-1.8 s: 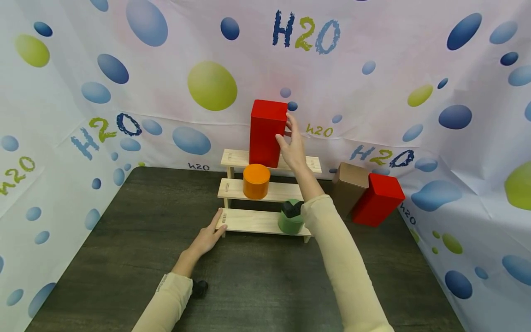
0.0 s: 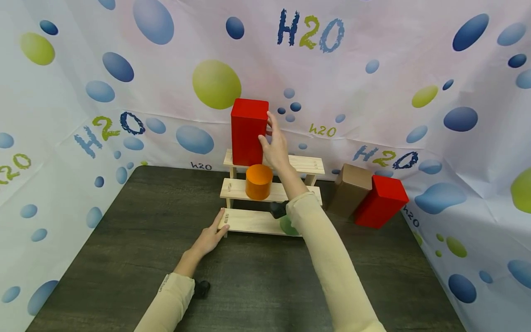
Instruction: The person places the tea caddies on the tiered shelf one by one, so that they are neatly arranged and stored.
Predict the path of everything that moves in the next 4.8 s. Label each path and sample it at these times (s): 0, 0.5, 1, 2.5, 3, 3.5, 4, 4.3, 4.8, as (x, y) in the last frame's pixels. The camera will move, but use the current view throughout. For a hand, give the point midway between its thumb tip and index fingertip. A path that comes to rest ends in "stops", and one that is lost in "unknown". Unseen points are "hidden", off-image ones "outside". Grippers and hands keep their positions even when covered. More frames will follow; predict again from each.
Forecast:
right hand: (262, 123) (258, 121) (259, 121) (302, 137) (318, 145) (334, 153) (347, 162) (351, 169) (355, 175)

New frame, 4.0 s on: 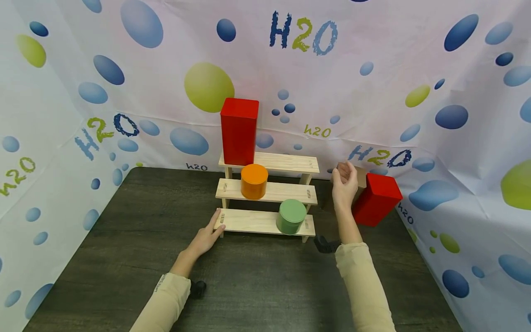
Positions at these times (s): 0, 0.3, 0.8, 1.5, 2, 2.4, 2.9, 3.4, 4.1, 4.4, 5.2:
tall gold tea tin: (353, 183) (353, 183) (353, 183) (345, 185) (345, 183) (343, 182) (339, 184) (338, 184) (337, 184) (337, 183) (341, 164)
right hand: (341, 165) (346, 171) (350, 178) (352, 180) (351, 178) (352, 177) (351, 178) (350, 180) (350, 181) (349, 179) (357, 161)

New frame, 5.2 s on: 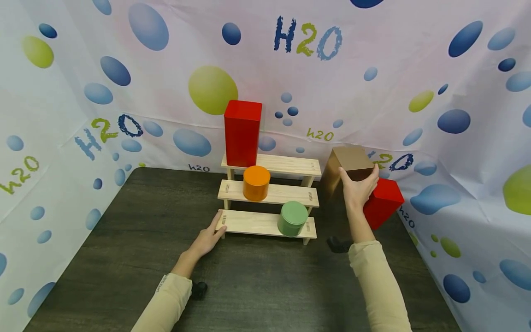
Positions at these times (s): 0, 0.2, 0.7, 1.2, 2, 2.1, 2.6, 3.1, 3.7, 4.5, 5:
tall gold tea tin: (345, 170) (347, 165) (353, 155) (351, 151) (331, 150) (327, 150) (314, 150) (306, 151) (303, 148) (301, 146) (300, 145)
right hand: (359, 164) (362, 159) (370, 149) (369, 145) (349, 143) (346, 143) (332, 144) (324, 142) (322, 135) (319, 129) (315, 129)

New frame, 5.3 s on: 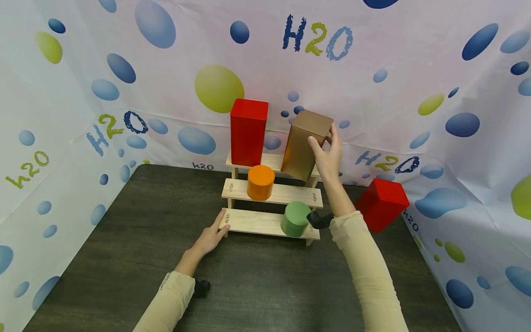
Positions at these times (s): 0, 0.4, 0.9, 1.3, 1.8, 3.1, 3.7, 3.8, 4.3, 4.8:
tall gold tea tin: (305, 145) (300, 143) (295, 140) (291, 138) (286, 137) stops
right hand: (321, 129) (314, 127) (308, 124) (303, 123) (298, 123) (309, 133) (318, 148) (320, 150) (333, 163) (342, 175)

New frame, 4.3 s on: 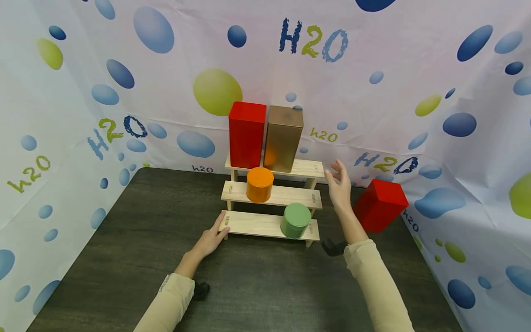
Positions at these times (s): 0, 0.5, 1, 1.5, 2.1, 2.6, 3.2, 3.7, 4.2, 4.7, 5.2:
tall red tea tin: (380, 206) (380, 206) (380, 206) (380, 206) (380, 206) (380, 204) (381, 204) (380, 204) (376, 205) (376, 205) (370, 201)
right hand: (331, 164) (340, 176) (352, 188) (367, 195) (379, 199) (392, 201) (395, 201) (394, 200) (392, 201) (393, 201) (389, 195)

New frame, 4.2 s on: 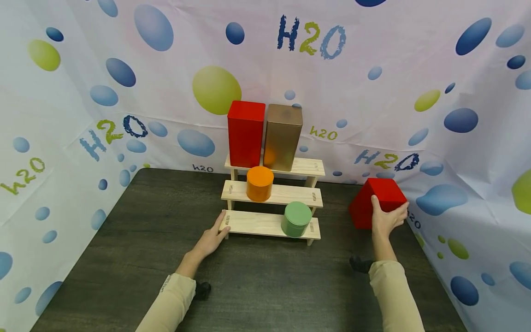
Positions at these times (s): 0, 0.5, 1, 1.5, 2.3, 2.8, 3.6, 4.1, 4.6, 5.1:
tall red tea tin: (377, 203) (376, 203) (371, 199) (370, 189) (359, 173) (353, 165) (340, 162) (330, 156) (324, 151) (320, 149)
right hand: (393, 199) (394, 198) (390, 192) (392, 181) (384, 160) (377, 150) (362, 146) (351, 139) (345, 131) (340, 129)

